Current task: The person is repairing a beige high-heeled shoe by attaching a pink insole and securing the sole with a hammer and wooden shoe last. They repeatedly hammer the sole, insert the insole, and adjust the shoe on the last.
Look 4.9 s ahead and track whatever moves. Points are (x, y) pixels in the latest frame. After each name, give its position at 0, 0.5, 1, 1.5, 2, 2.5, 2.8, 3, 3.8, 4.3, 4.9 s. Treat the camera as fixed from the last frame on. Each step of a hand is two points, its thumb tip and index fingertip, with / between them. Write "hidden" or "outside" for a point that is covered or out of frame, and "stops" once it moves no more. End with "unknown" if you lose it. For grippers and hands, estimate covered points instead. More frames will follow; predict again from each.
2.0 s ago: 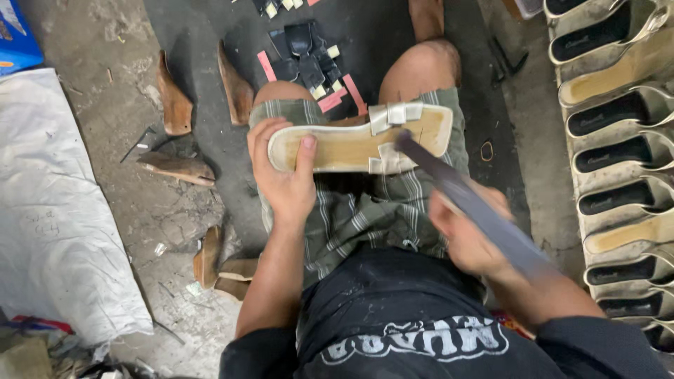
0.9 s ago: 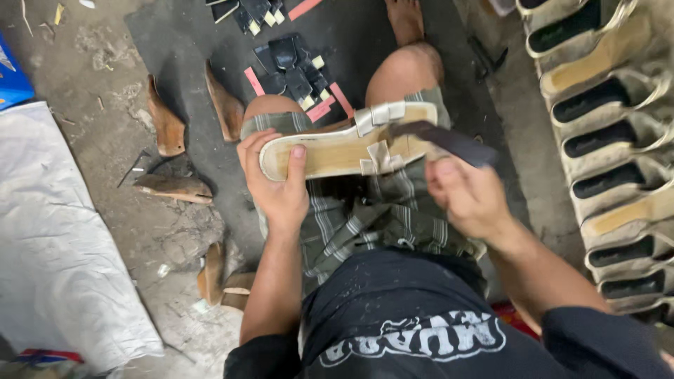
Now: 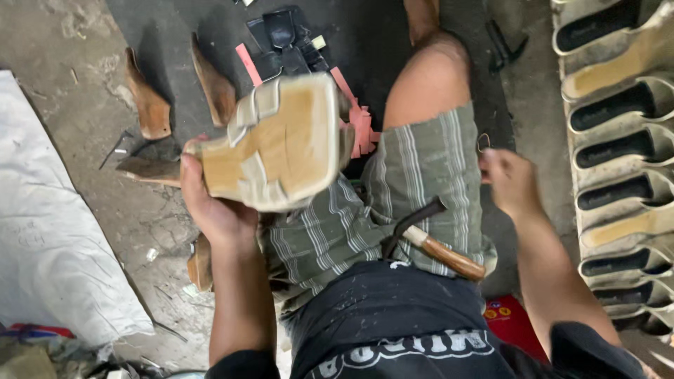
cobbler's hammer with wooden handle: (423, 240) (423, 240) (423, 240) (423, 240) (423, 240) (423, 240) (421, 250) (485, 271) (441, 203) (466, 199) (472, 242)
cream sandal with buckle strap: (269, 147) (348, 150) (355, 166) (361, 173) (354, 181) (375, 180) (373, 179) (374, 184) (370, 187) (370, 172) (355, 240)
wooden shoe last: (343, 145) (305, 164) (289, 174) (309, 149) (352, 133) (347, 137) (348, 134) (362, 133) (349, 136) (343, 120) (374, 219)
pink paper strip: hidden hidden hidden (502, 126) (382, 190) (379, 179) (379, 177) (381, 183) (376, 186) (373, 169) hidden
left hand: (185, 158)/(206, 139) (275, 152)/(257, 142) (292, 161)/(264, 150) (300, 176)/(275, 159) (320, 181)/(295, 155) (337, 178)/(290, 161) (337, 178)/(290, 161) (338, 180)/(290, 161) (334, 180)/(288, 163) (322, 177)/(282, 164) (341, 212)/(360, 180)
right hand: (490, 156)/(484, 164) (418, 130)/(424, 137) (400, 131)/(407, 135) (507, 139)/(502, 141) (391, 205)/(396, 181) (422, 256)/(439, 224) (448, 283)/(445, 248) (482, 283)/(464, 248) (451, 217)/(457, 215) (463, 235)/(474, 223) (432, 310)/(490, 281)

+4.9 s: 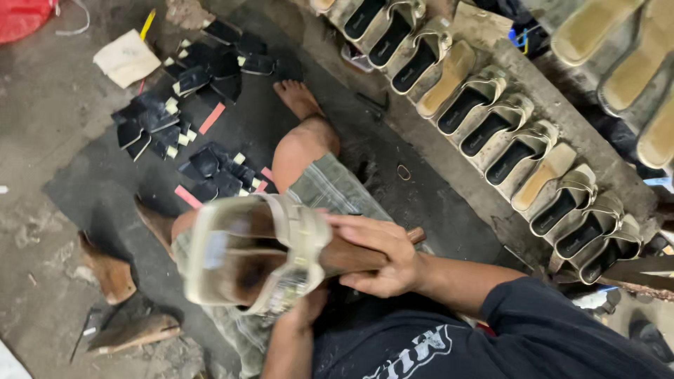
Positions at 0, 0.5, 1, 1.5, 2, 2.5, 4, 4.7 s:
cream sandal with buckle strap: (269, 258) (216, 289) (239, 258) (273, 197) outside outside stops
wooden shoe last: (316, 256) (276, 279) (329, 287) stops
tan sandal sole with cream edge: (592, 27) (592, 27) (592, 27) (592, 27) (592, 27) (592, 27) (334, 302) (249, 230)
left hand: (268, 252)/(283, 227) (135, 342)/(176, 250) (82, 318)/(158, 232) (141, 253)/(209, 179) (237, 234)/(246, 216) (238, 232)/(248, 216) (331, 304)/(329, 260) (241, 235)/(212, 207)
right hand: (341, 282)/(338, 228) (328, 295)/(300, 263) (338, 262)/(318, 239) (372, 216)/(351, 213) outside (593, 20)/(560, 13) (344, 224)/(337, 235) (346, 286)/(322, 269)

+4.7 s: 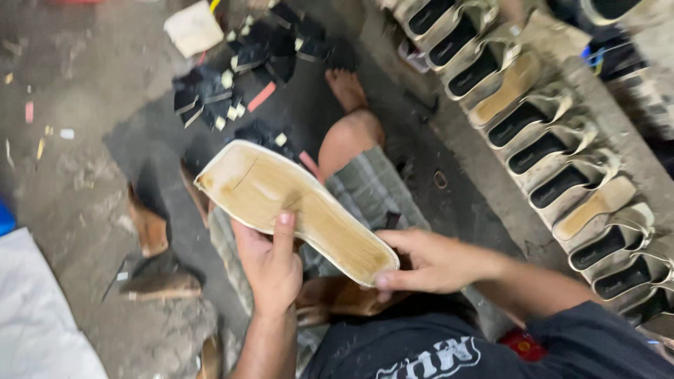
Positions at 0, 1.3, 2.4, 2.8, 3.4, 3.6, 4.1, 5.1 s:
wooden shoe last: (342, 298) (402, 278) (358, 288) (338, 242) (355, 268) (356, 285) (336, 270) (318, 235)
tan sandal sole with cream edge: (295, 211) (648, 28) hidden hidden hidden hidden hidden hidden
tan sandal sole with cream and black top: outside outside (245, 237) (273, 242) (329, 192) (334, 206) (328, 200) (327, 199)
cream buckle strap with black lining: (261, 142) (261, 142) (261, 142) (261, 142) (261, 142) (261, 142) (261, 142) (284, 155)
left hand: (292, 214)/(267, 183) (388, 249)/(381, 237) (219, 240)/(245, 202) (227, 282)/(269, 231) (300, 246)/(359, 232) (306, 253)/(370, 241) (322, 241)/(314, 217) (302, 202)/(292, 187)
right hand: (384, 282)/(361, 261) (406, 37)/(405, 33) (394, 312)/(350, 275) (388, 265)/(376, 229) (385, 217)/(371, 200) (366, 197)/(354, 191) (308, 167)/(303, 158) (281, 156)/(277, 153)

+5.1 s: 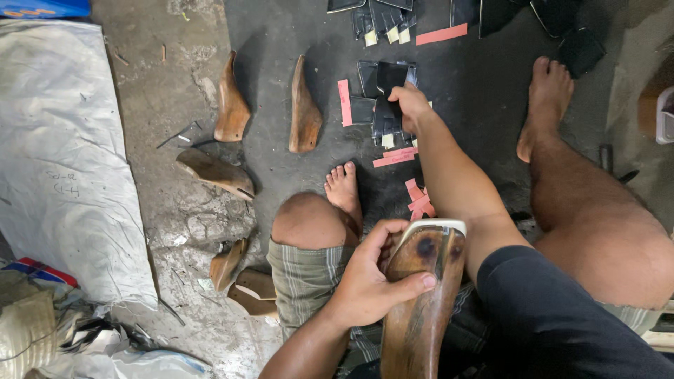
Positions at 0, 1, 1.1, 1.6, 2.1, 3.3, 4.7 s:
wooden shoe last: (419, 311) (433, 373) outside outside outside outside outside
tan sandal sole with cream and black top: (432, 225) (436, 210) (438, 206) (459, 191) (449, 201) (388, 251) (514, 274)
cream buckle strap with black lining: (392, 89) (415, 45) (435, 89) outside outside outside outside
left hand: (432, 280)/(418, 229) (448, 343)/(441, 283) (445, 358)/(442, 294) outside/(444, 336) outside/(448, 370) outside outside
right hand: (390, 94)/(387, 86) (420, 57)/(414, 25) (452, 133)/(445, 84) outside outside/(488, 370) outside outside

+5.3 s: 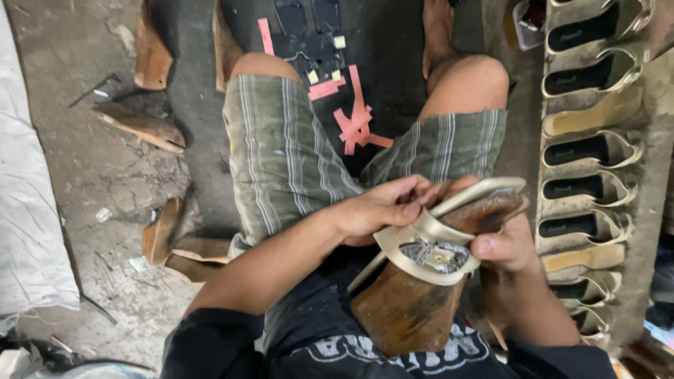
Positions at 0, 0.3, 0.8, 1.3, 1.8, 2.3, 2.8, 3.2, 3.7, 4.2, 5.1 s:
cobbler's hammer with wooden handle: (486, 213) (486, 213) (486, 213) (486, 213) (486, 213) (486, 213) (486, 213) (486, 213) (445, 221) (450, 186) (438, 184)
wooden shoe last: (423, 282) (424, 266) (426, 277) (347, 228) (329, 250) (359, 232) (364, 236) (377, 138) (374, 103) hidden hidden
tan sandal sole with cream and black top: (448, 205) (401, 224) (407, 233) (378, 232) (364, 234) (377, 193) (388, 202) (429, 146) (375, 126) (370, 132) (385, 122)
cream buckle strap with black lining: (430, 253) (434, 216) (441, 238) (370, 191) (339, 225) (350, 179) (363, 185) (467, 111) (412, 126) (404, 132) (422, 108)
left hand: (415, 206)/(428, 197) (387, 185)/(400, 205) (403, 222)/(421, 217) (351, 166)/(365, 141) (317, 214)/(341, 176) (348, 181)/(345, 140) (377, 189)/(367, 146) (336, 181)/(332, 116) (327, 113)/(299, 80) (318, 100)/(300, 88) (330, 97)/(317, 84)
right hand: (477, 244)/(447, 195) (478, 208)/(443, 176) (483, 226)/(453, 180) (417, 180)/(380, 164) (375, 224)/(375, 231) (383, 222)/(368, 199) (406, 191)/(401, 163) (465, 166)/(453, 141) (447, 247)/(455, 228) (440, 211)/(433, 208) (428, 205)/(427, 199)

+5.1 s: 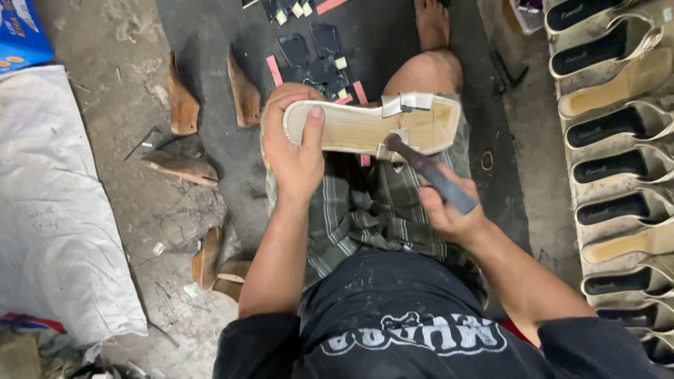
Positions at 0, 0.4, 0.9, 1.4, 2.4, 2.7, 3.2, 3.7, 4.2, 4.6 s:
cobbler's hammer with wooden handle: (432, 177) (421, 175) (563, 193) (518, 163) (436, 192) (424, 222) stops
wooden shoe last: hidden hidden (365, 116) (359, 106) (335, 110) (327, 111) (321, 127) (388, 141) (370, 127) (352, 122)
tan sandal sole with cream and black top: (371, 126) (372, 135) (375, 139) (378, 129) (371, 134) (356, 134) (347, 155) (415, 160) (393, 147) (375, 145)
cream buckle strap with black lining: (402, 107) (405, 115) (409, 116) (413, 104) (407, 111) (389, 111) (361, 135) (441, 145) (421, 125) (404, 124)
pink paper strip: hidden hidden hidden hidden hidden hidden hidden (392, 148) (434, 161) (475, 174)
left hand: (316, 113)/(303, 104) (316, 112)/(304, 103) (319, 123)/(306, 111) (322, 126)/(308, 115) (314, 126)/(300, 114) (303, 127)/(287, 113) (300, 144)/(277, 134) (347, 159)/(325, 151) (334, 152)/(312, 144) (325, 132)/(308, 122)
right hand: (431, 199)/(431, 194) (428, 198)/(433, 185) (494, 214)/(490, 195) (481, 177)/(465, 166) (453, 205)/(448, 201) (479, 205)/(472, 203) (408, 157)/(409, 155) (396, 145)/(398, 144) (420, 156)/(423, 156) (470, 174)/(470, 171)

